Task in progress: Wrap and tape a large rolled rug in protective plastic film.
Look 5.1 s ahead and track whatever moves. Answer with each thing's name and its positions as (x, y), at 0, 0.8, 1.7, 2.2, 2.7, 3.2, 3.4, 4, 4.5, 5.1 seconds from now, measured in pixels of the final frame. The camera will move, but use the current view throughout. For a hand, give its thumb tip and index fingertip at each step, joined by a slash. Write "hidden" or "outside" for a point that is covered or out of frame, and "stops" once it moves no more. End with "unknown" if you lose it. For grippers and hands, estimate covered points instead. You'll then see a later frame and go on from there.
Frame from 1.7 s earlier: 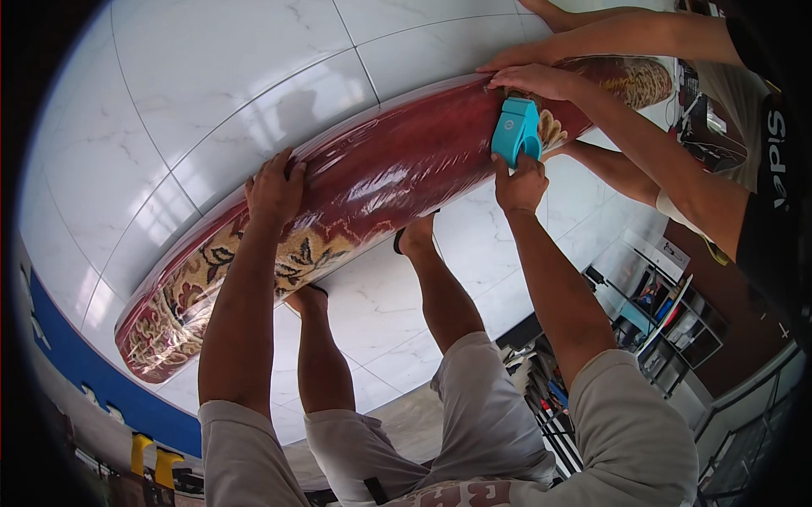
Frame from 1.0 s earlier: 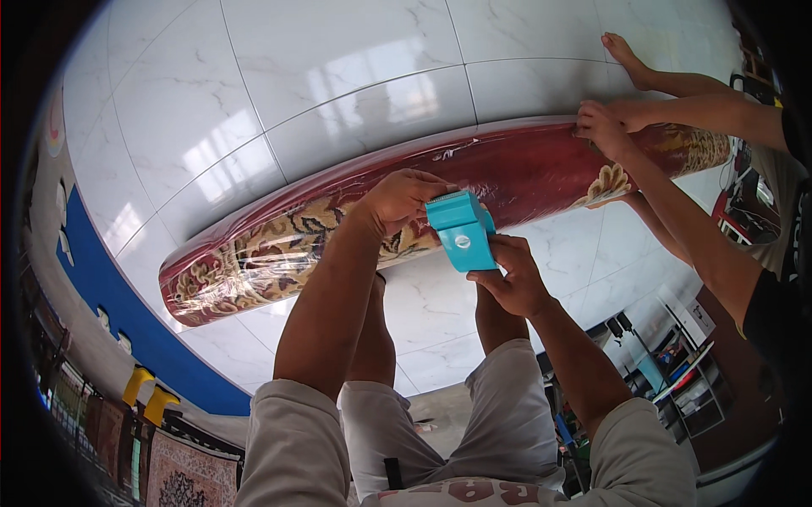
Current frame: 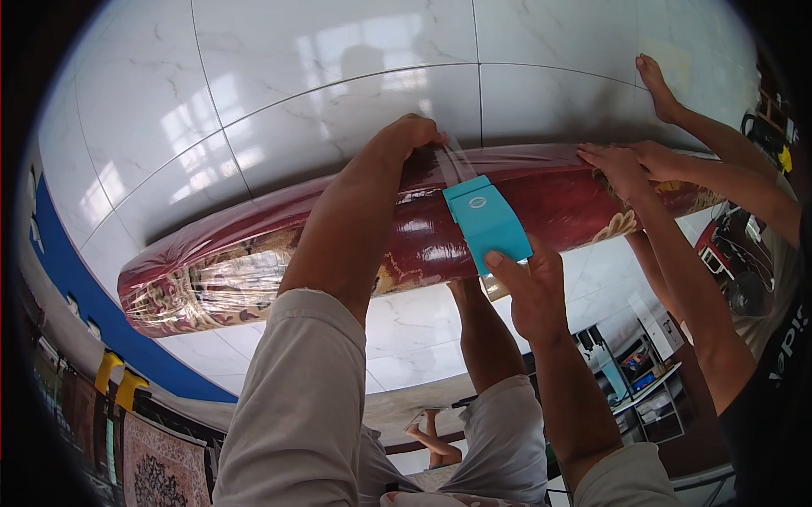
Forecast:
teal tape dispenser with clear tape roll: (487, 228) (496, 260) (510, 311) (489, 297) (522, 347) (480, 452) (490, 441) (578, 485) (613, 500) (678, 431)
left hand: (447, 136)/(442, 144) (467, 158)/(459, 155) (436, 240)/(427, 197) (447, 244)/(477, 221) (457, 272)/(479, 239) (408, 320)/(414, 301) (302, 231)/(262, 198) (580, 454)/(574, 442) (631, 501)/(628, 488) (693, 371)/(681, 367)
right hand: (494, 253)/(489, 255) (512, 248)/(501, 266) (514, 299)/(509, 304) (490, 270)/(489, 284) (517, 309)/(522, 329) (498, 449)/(497, 447) (503, 440)/(501, 440) (563, 501)/(571, 495) (590, 506)/(607, 501) (660, 461)/(669, 442)

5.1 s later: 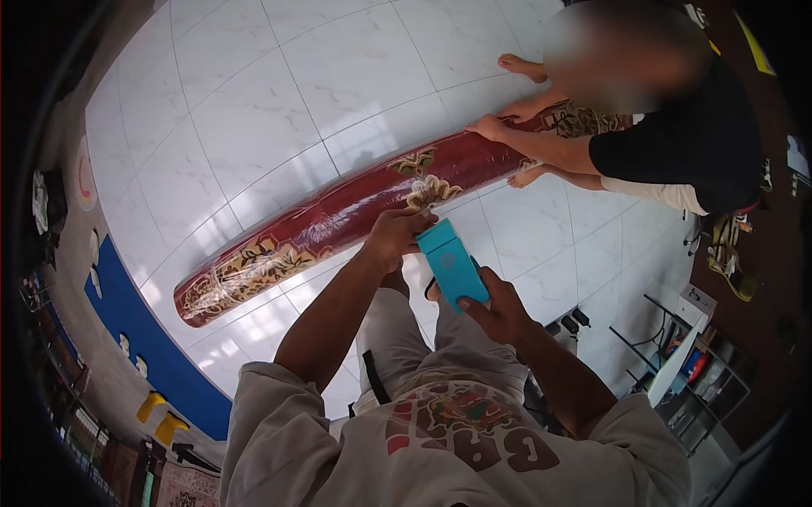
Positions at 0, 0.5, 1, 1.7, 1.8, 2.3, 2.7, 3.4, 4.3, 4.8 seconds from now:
teal tape dispenser with clear tape roll: (453, 265) (474, 153) (486, 151) (493, 183) (491, 188) (498, 179) (495, 188) (516, 229) (530, 341) (596, 379)
left hand: (427, 210)/(436, 219) (435, 96)/(435, 102) (446, 137)/(443, 140) (466, 139)/(459, 128) (469, 139)/(460, 126) (444, 174)/(432, 157) (440, 165)/(428, 146) (471, 190)/(482, 170) (531, 303)/(539, 300) (607, 331)/(604, 329)
right hand: (464, 308)/(470, 288) (477, 162)/(479, 162) (488, 146)/(491, 154) (489, 174)/(497, 187) (488, 180)/(497, 196) (496, 170)/(503, 186) (493, 179)/(503, 194) (501, 213)/(517, 218) (533, 374)/(541, 351) (590, 408)/(603, 386)

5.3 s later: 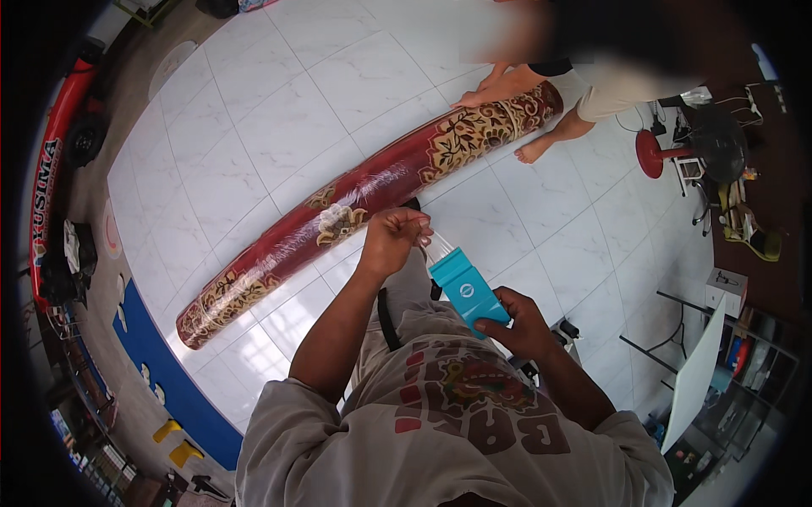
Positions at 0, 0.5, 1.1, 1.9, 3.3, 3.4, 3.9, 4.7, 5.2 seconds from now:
teal tape dispenser with clear tape roll: (467, 292) (472, 151) (450, 122) (473, 136) (530, 193) (537, 204) (523, 181) (505, 178) (516, 122)
left hand: (419, 215)/(426, 216) (420, 122)/(421, 121) (435, 124)/(433, 128) (445, 121)/(441, 132) (463, 150)/(455, 130) (467, 149)/(457, 130) (481, 149)/(478, 132) (485, 161)/(495, 167) (495, 99)/(498, 107)
right hand: (481, 326)/(485, 311) (475, 159)/(481, 160) (448, 120)/(456, 126) (471, 133)/(482, 142) (512, 189)/(527, 192) (524, 194)/(538, 202) (519, 176)/(530, 181) (519, 195)/(520, 185) (525, 132)/(527, 127)

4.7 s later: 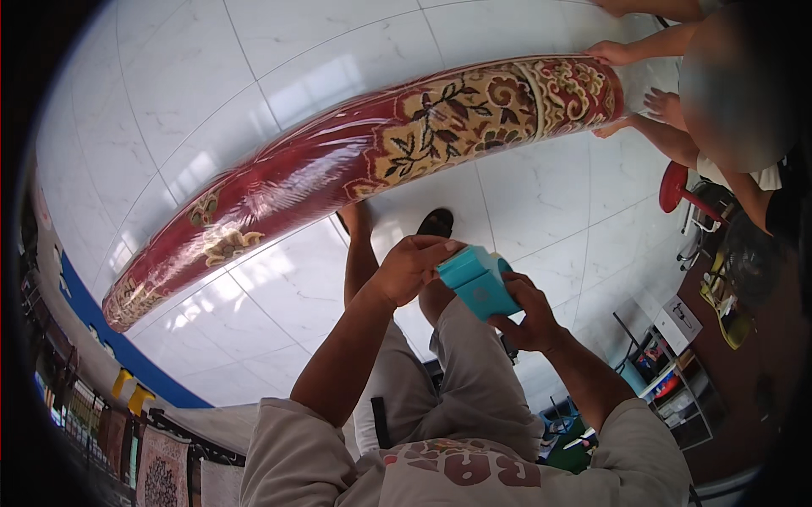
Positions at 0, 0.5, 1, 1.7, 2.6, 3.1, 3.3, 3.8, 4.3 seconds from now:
teal tape dispenser with clear tape roll: (480, 281) (553, 209) (574, 90) (574, 103) (599, 178) (585, 193) (583, 195) (584, 187) (628, 157)
left hand: (454, 245)/(470, 248) (528, 114)/(527, 131) (498, 23)/(496, 31) (492, 69)/(481, 72) (545, 98)/(543, 70) (544, 104)/(538, 78) (509, 108)/(486, 84) (477, 88)/(463, 85) (617, 110)/(620, 129)
right hand: (491, 319)/(501, 297) (561, 262)/(569, 235) (585, 98)/(581, 103) (581, 103)/(582, 114) (582, 167)/(584, 165) (579, 180)/(591, 198) (581, 184)/(592, 199) (591, 192)/(595, 201) (633, 193)/(635, 178)

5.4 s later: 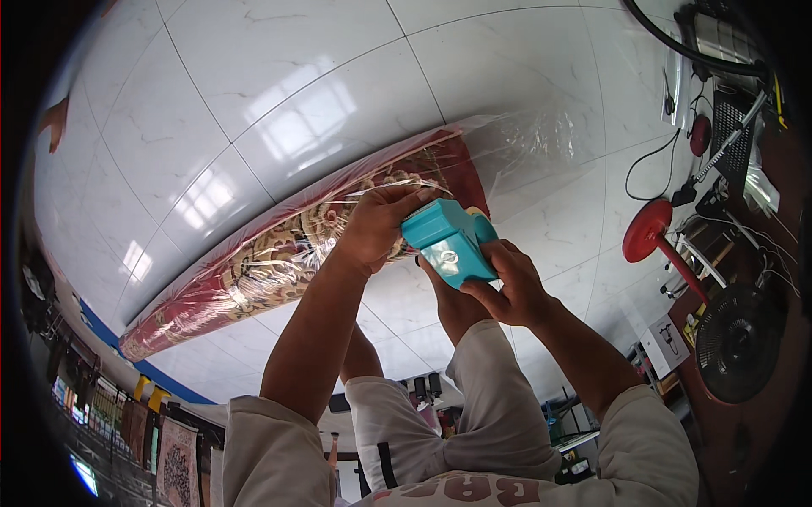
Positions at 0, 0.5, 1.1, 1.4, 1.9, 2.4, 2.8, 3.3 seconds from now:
teal tape dispenser with clear tape roll: (450, 241) (454, 229) (454, 227) (459, 235) (455, 210) (474, 267) (469, 262) (517, 319)
left hand: (429, 190)/(440, 199) (410, 101)/(410, 110) (413, 132)/(409, 132) (435, 142)/(438, 143) (432, 199)/(409, 169) (411, 184)/(411, 171) (452, 201)/(446, 168) (469, 215)/(480, 180)
right hand: (465, 290)/(477, 263) (454, 255)/(468, 246) (455, 234)/(468, 244) (464, 238)/(473, 250) (458, 188)/(471, 210) (472, 261)/(482, 275) (461, 253)/(478, 272) (501, 298)/(507, 297)

